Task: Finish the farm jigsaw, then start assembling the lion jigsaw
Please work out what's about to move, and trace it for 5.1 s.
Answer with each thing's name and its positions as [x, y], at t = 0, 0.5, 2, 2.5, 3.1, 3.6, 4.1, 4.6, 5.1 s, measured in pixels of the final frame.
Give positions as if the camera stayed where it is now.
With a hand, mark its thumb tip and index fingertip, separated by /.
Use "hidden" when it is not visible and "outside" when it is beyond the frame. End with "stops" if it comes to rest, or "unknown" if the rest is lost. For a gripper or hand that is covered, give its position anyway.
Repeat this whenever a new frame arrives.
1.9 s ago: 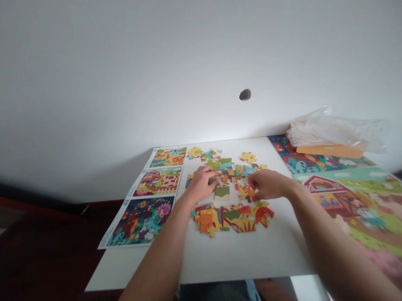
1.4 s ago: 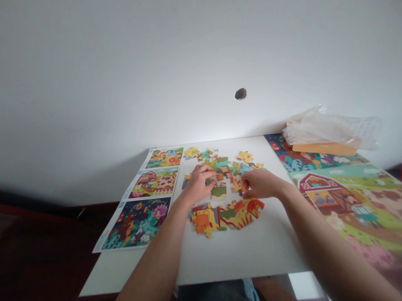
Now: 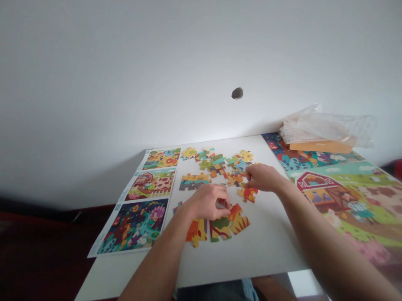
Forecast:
red lion face puzzle piece: [249, 194] [242, 197] [239, 196] [240, 198] [240, 198] [240, 200] [241, 201] stops
left hand: [229, 212]/[228, 209] [235, 214]/[235, 203] [239, 219]/[234, 192] [240, 224]/[239, 189] [239, 223]/[240, 190] [239, 223]/[239, 189] [239, 222]/[240, 188] [239, 221]/[236, 199] [237, 220]/[237, 202]
right hand: [248, 185]/[251, 181] [237, 200]/[247, 188] [245, 200]/[240, 181] [244, 200]/[240, 183] [245, 201]/[241, 183] [243, 199]/[242, 184] [245, 194]/[243, 184] [243, 197]/[243, 185] [243, 196]/[244, 185]

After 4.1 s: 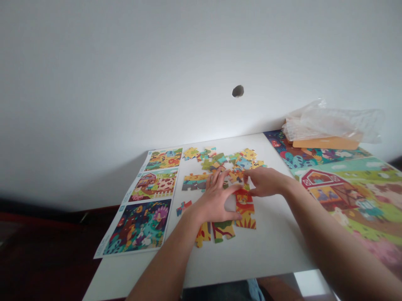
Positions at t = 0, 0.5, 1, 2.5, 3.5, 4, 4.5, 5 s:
yellow patterned puzzle piece: hidden hidden hidden hidden [249, 154] [249, 154] [243, 163] [245, 159]
left hand: [242, 221]/[243, 187] [243, 220]/[239, 198] [241, 220]/[241, 201] [238, 200]/[237, 193] [238, 205]/[241, 193] [238, 208]/[242, 193] [237, 206]/[241, 192] [225, 186]/[226, 175]
right hand: [248, 193]/[246, 183] [246, 196]/[246, 184] [246, 195]/[247, 184] [243, 192]/[242, 183] [240, 170]/[245, 160] [244, 165]/[247, 159] [237, 168]/[237, 160] [244, 158]/[244, 159]

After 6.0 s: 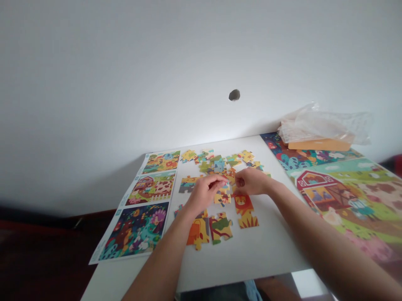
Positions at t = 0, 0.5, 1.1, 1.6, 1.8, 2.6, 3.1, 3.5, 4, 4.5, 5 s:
yellow puzzle piece with red grass: [247, 219] [250, 212] stops
green puzzle piece with red and yellow stripes: [220, 228] [220, 228] [222, 218] stops
yellow patterned puzzle piece: [222, 196] [225, 199] [224, 194] [224, 196] [226, 195] [221, 187] [228, 196] stops
left hand: [224, 183]/[228, 184] [231, 205]/[225, 194] [231, 205]/[229, 188] [221, 201]/[231, 195] [224, 199]/[234, 191] [217, 191]/[228, 182] [228, 194]/[232, 183] [228, 193]/[231, 190] [227, 193]/[231, 193] [219, 192]/[225, 196] [229, 190]/[232, 191]
right hand: [237, 193]/[241, 188] [241, 186]/[246, 181] [241, 189]/[245, 183] [242, 186]/[247, 182] [241, 187]/[247, 182] [249, 154]/[251, 159] [240, 170]/[242, 166] [232, 173]/[239, 167] [230, 169]/[233, 165] [223, 183]/[223, 184] [273, 194]/[267, 187]

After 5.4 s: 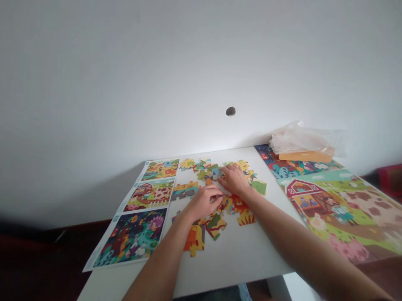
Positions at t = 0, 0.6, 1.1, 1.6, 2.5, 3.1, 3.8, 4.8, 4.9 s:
green puzzle piece with red and yellow stripes: [215, 226] [215, 226] [215, 226] [215, 226] [215, 226] [214, 221] [217, 218] stops
yellow patterned puzzle piece: [226, 205] [226, 205] [226, 205] [226, 205] [224, 203] [215, 194] hidden hidden hidden
cream, green and teal puzzle piece: hidden [204, 164] [204, 164] [204, 164] [204, 160] [228, 180] [220, 198] [222, 202] [223, 202]
left hand: [222, 197]/[225, 198] [210, 187]/[209, 177] [209, 186]/[210, 180] [205, 184]/[206, 179] [225, 212]/[230, 197] [219, 194]/[221, 184] [223, 193]/[223, 183] [229, 201]/[230, 196] [227, 201]/[230, 195]
right hand: [220, 176]/[220, 170] [217, 182]/[220, 180] [215, 182]/[217, 181] [224, 178]/[220, 173] [203, 156]/[204, 156] [234, 176]/[238, 179] [238, 182]/[235, 181] [238, 198]/[239, 197] [237, 196]/[239, 194]

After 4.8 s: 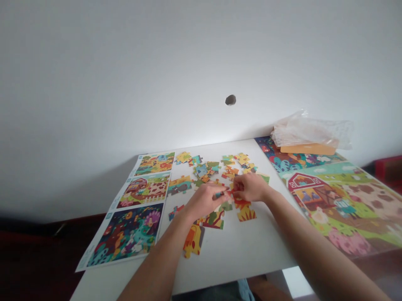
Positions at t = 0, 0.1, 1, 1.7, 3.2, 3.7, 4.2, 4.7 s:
cream, green and teal puzzle piece: [221, 197] [221, 198] [227, 207] [226, 207] [224, 207] [223, 205] [222, 201] [223, 182]
left hand: [228, 197]/[229, 191] [226, 197]/[229, 190] [229, 222]/[236, 203] [226, 216]/[234, 206] [224, 217]/[225, 202] [222, 215]/[225, 202] [222, 208]/[227, 194] [227, 189]/[222, 173]
right hand: [237, 193]/[239, 191] [236, 191]/[238, 189] [237, 190]/[238, 188] [237, 189]/[238, 187] [236, 189]/[239, 187] [236, 201]/[237, 189] [236, 201]/[235, 191] [231, 188]/[232, 188]

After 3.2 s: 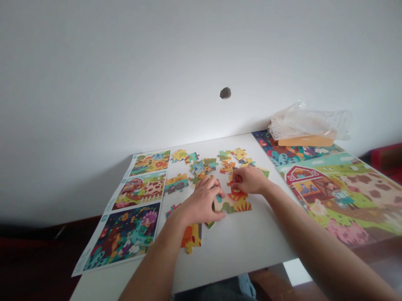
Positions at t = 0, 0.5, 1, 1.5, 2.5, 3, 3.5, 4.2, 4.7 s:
cream, green and teal puzzle piece: [223, 203] [221, 202] [220, 198] [221, 179] [243, 157] [227, 179] [220, 193] [221, 191] [217, 193]
left hand: [222, 214]/[223, 199] [220, 212]/[223, 199] [220, 205]/[225, 191] [225, 186]/[219, 170] [194, 176]/[195, 171] [197, 178]/[196, 180] [212, 183]/[212, 177] [214, 190]/[216, 180] [221, 197]/[225, 187]
right hand: [235, 185]/[237, 183] [235, 197]/[235, 185] [235, 197]/[233, 187] [228, 184]/[230, 185] [249, 149]/[249, 158] [228, 175]/[228, 170] [223, 181]/[220, 175] [237, 166]/[238, 158] [238, 162]/[238, 157]

